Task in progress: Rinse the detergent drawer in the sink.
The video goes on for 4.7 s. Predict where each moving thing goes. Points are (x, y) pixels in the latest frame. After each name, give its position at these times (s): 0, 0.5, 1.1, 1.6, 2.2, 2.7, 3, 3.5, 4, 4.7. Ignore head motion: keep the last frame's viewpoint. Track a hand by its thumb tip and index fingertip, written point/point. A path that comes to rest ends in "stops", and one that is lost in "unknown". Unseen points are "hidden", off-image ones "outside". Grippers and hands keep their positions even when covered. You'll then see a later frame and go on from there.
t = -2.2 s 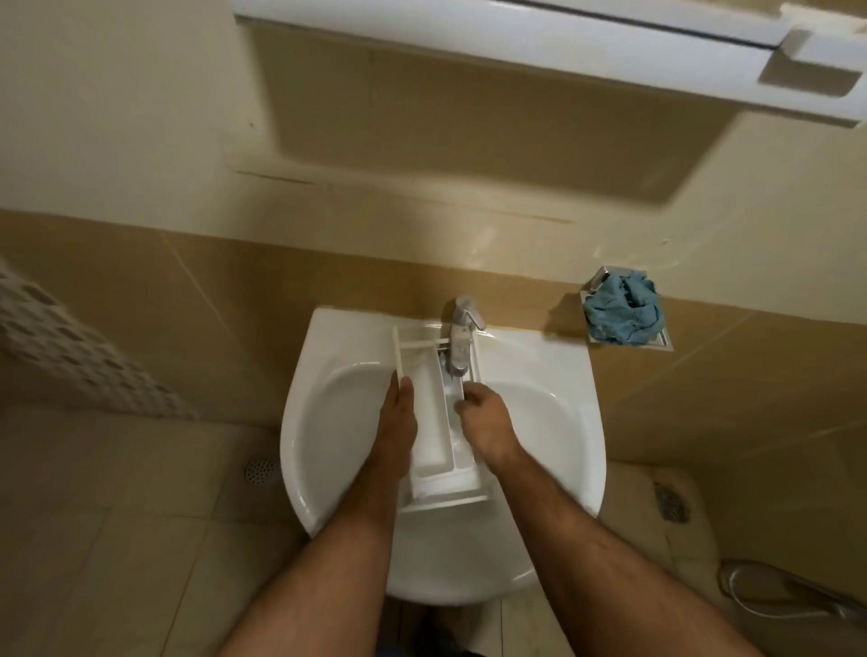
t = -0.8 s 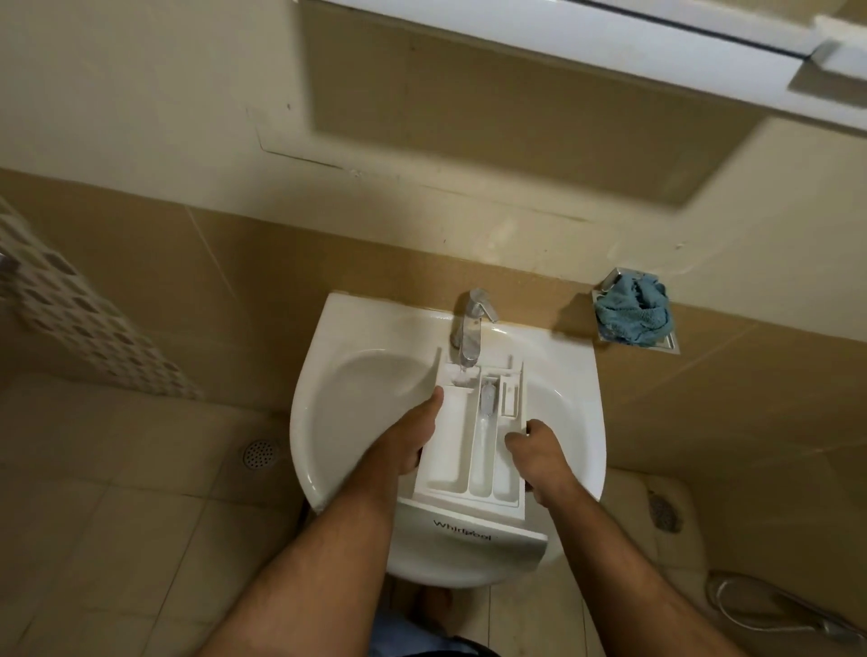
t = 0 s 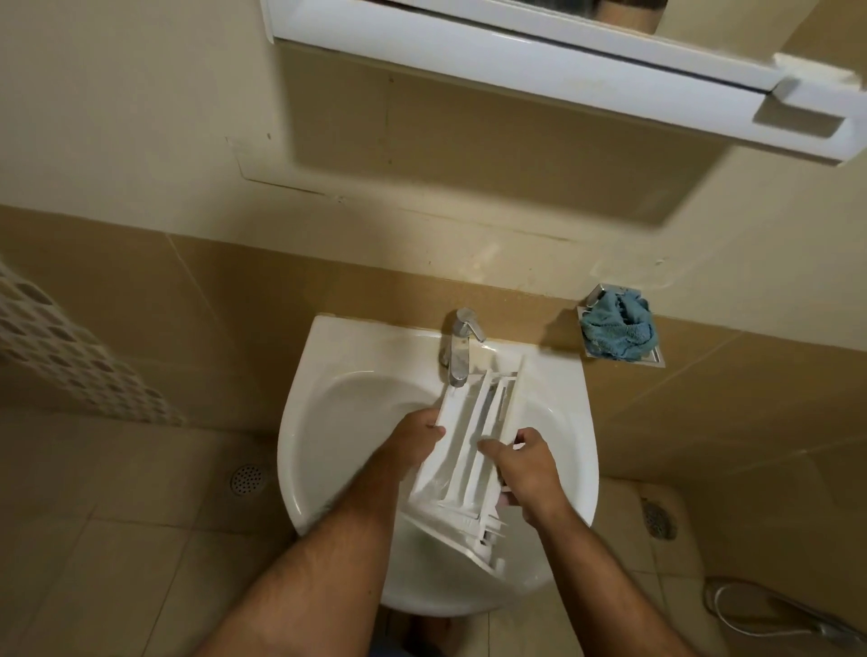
white plastic detergent drawer: (467, 458) (475, 453) (479, 448) (475, 465) (453, 476) (459, 478) (456, 483) (474, 444) (476, 442) (469, 447)
left hand: (439, 431)/(445, 425) (461, 385)/(492, 441) (466, 412)/(489, 432) (443, 415)/(465, 439) (432, 426)/(439, 442) (430, 428)/(429, 437) (409, 435)/(420, 450) (442, 420)/(423, 417) (439, 422)/(454, 420) (431, 429)/(453, 435)
right hand: (479, 435)/(500, 441) (446, 405)/(500, 405) (500, 388)/(525, 413) (496, 409)/(506, 423) (449, 416)/(474, 435) (443, 422)/(461, 441) (422, 434)/(446, 426) (463, 421)/(480, 395) (463, 411)/(485, 391) (431, 406)/(455, 390)

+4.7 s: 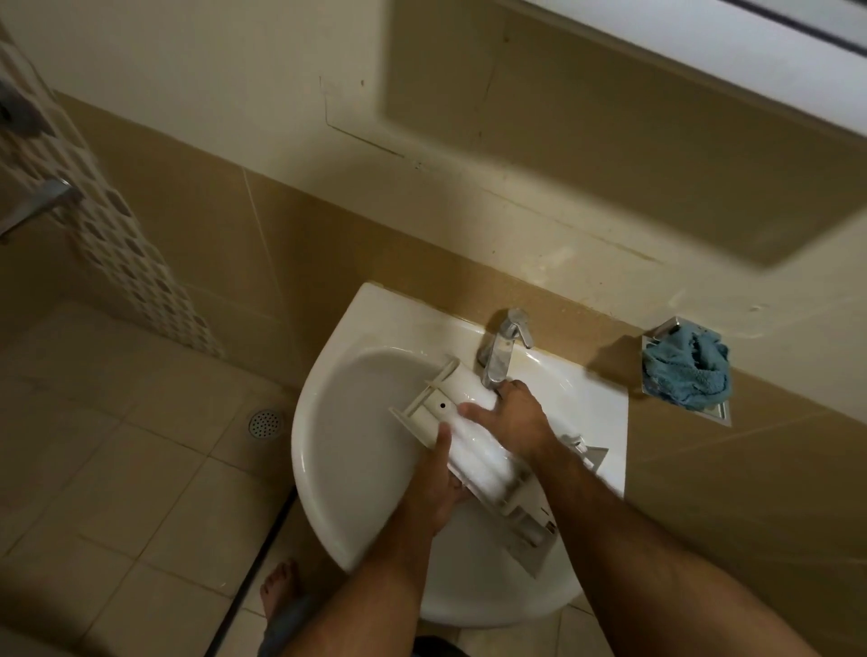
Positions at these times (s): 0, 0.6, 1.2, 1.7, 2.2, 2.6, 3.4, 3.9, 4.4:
white plastic detergent drawer: (486, 454) (459, 423) (483, 433) (439, 452) (444, 471) (439, 479) (445, 476) (447, 456) (447, 454)
left hand: (451, 424)/(473, 437) (423, 391)/(426, 397) (453, 403)/(456, 412) (399, 391)/(401, 392) (463, 391)/(456, 399) (458, 400)/(438, 407) (462, 397)/(441, 408) (467, 382)/(447, 367) (475, 414)/(443, 368)
right hand: (458, 402)/(486, 391) (483, 422)/(511, 404) (515, 426)/(536, 427) (461, 434)/(492, 429) (483, 430)/(513, 422) (483, 431)/(493, 428) (484, 424)/(488, 440) (489, 406)/(504, 423) (490, 396)/(504, 408)

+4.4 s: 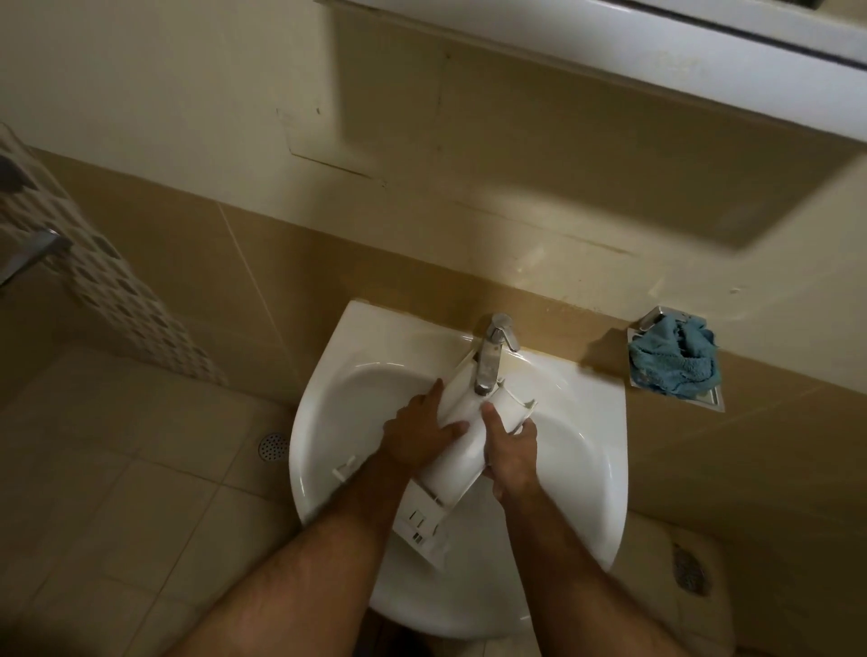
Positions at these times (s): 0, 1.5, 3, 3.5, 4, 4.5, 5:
white plastic detergent drawer: (446, 465) (470, 426) (497, 482) (485, 490) (485, 486) (494, 487) (499, 486)
left hand: (470, 422)/(435, 378) (452, 424)/(441, 392) (440, 393)/(447, 400) (464, 390)/(469, 402) (457, 400)/(457, 409) (435, 415)/(436, 419) (441, 388)/(447, 383)
right hand: (483, 403)/(500, 413) (521, 406)/(540, 433) (708, 555)/(576, 496) (540, 434)/(519, 444) (545, 470)/(534, 456) (579, 500)/(559, 475) (565, 538)/(541, 516)

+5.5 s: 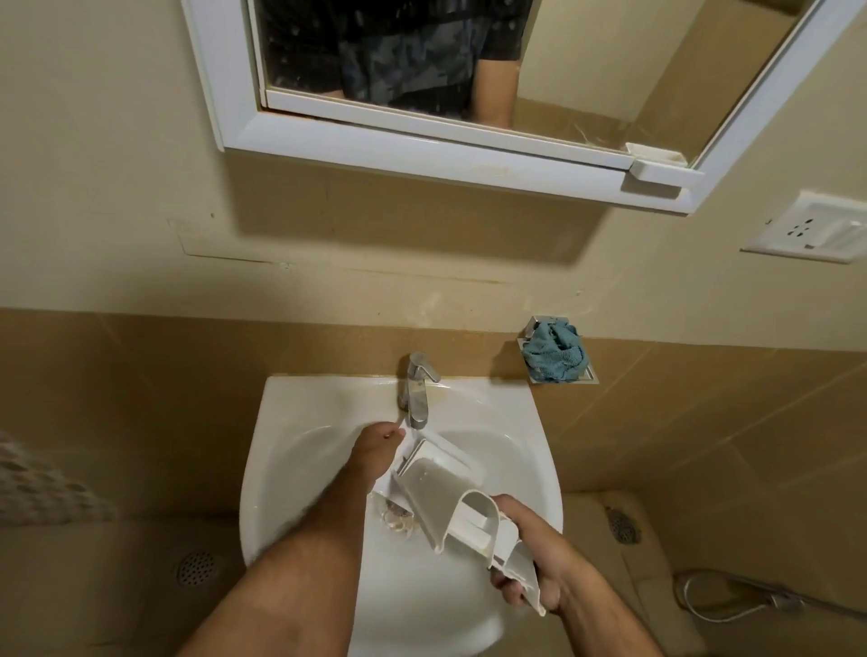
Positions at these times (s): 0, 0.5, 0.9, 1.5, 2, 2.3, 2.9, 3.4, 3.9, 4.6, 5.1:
white plastic detergent drawer: (450, 504) (453, 489) (446, 487) (455, 503) (463, 487) (462, 483) (468, 487) (477, 481) (464, 495) (436, 509) (437, 488)
left hand: (401, 432)/(404, 441) (400, 449)/(401, 446) (396, 447)/(394, 440) (410, 441)/(411, 448) (378, 440)/(383, 445) (384, 455)/(386, 453) (388, 464)/(388, 446) (396, 472)/(399, 450) (387, 428)/(383, 444) (382, 462)/(374, 460) (372, 464)/(366, 476)
right hand: (475, 513)/(480, 547) (487, 483)/(454, 519) (475, 484)/(443, 514) (491, 471)/(493, 470) (519, 504)/(512, 497) (507, 518)/(505, 509) (514, 527)/(508, 525) (527, 493)/(517, 495) (512, 515)/(505, 513) (515, 528)/(500, 529) (498, 456)/(498, 471)

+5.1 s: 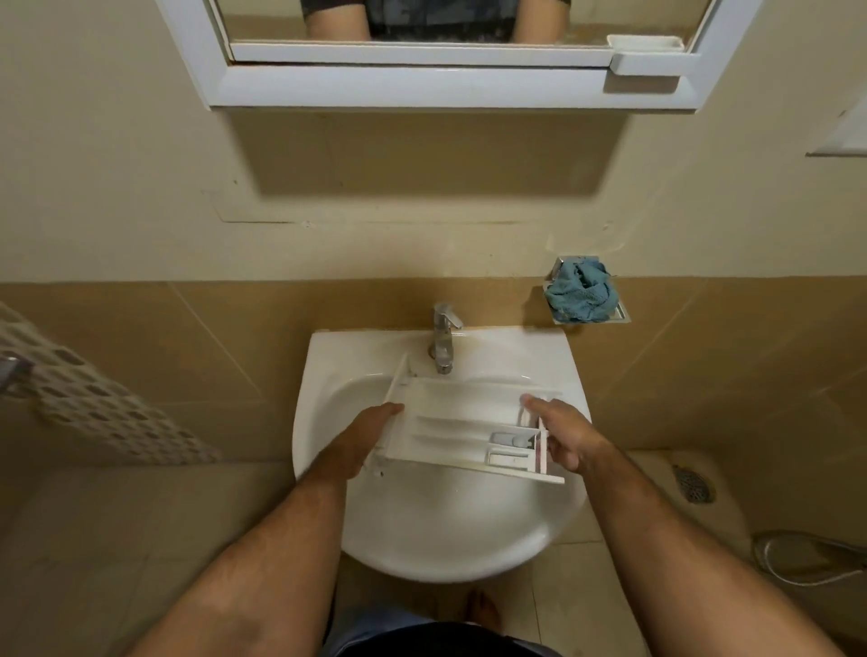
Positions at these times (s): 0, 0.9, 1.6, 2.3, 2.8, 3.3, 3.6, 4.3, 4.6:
white plastic detergent drawer: (463, 427) (449, 413) (410, 406) (403, 398) (402, 394) (402, 396) (405, 398) (407, 383) (403, 355)
left hand: (401, 404)/(398, 416) (392, 424)/(376, 419) (377, 390)/(355, 383) (388, 374)/(362, 362) (391, 369)/(363, 357) (391, 370)/(362, 359) (393, 372)/(364, 361) (394, 386)/(394, 338) (372, 372)/(384, 301)
right hand: (522, 397)/(525, 413) (500, 414)/(504, 410) (475, 421)/(473, 431) (478, 339)/(469, 325) (466, 339)/(453, 332) (451, 353)/(443, 341) (448, 362)/(443, 328) (431, 374)/(429, 356) (447, 343)/(445, 328)

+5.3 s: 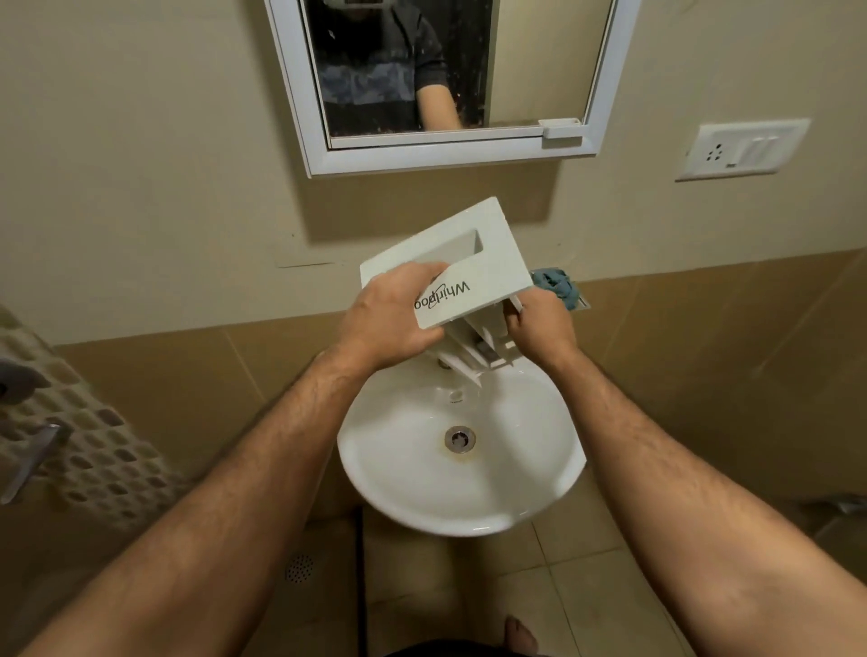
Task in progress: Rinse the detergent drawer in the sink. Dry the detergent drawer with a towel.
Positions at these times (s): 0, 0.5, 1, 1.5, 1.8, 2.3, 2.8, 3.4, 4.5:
white plastic detergent drawer: (461, 298) (461, 299) (476, 290) (479, 281) (485, 299) (489, 348) (495, 335) (479, 338) (455, 367)
blue cloth towel: (557, 286) (557, 286) (557, 286) (557, 286) (557, 286) (557, 286) (557, 286) (539, 291) (395, 252)
left hand: (433, 324)/(443, 269) (436, 330)/(445, 274) (451, 313)/(464, 256) (455, 300)/(467, 243) (471, 307)/(448, 249) (419, 310)/(444, 335) (448, 283)/(470, 296) (436, 286)/(432, 297) (401, 291)/(412, 317)
right hand: (519, 305)/(512, 313) (521, 305)/(514, 307) (536, 295)/(532, 301) (539, 288)/(529, 294) (535, 300)/(520, 303) (526, 331)/(523, 331) (518, 301)/(518, 305) (543, 292)/(546, 288) (412, 273)/(400, 254)

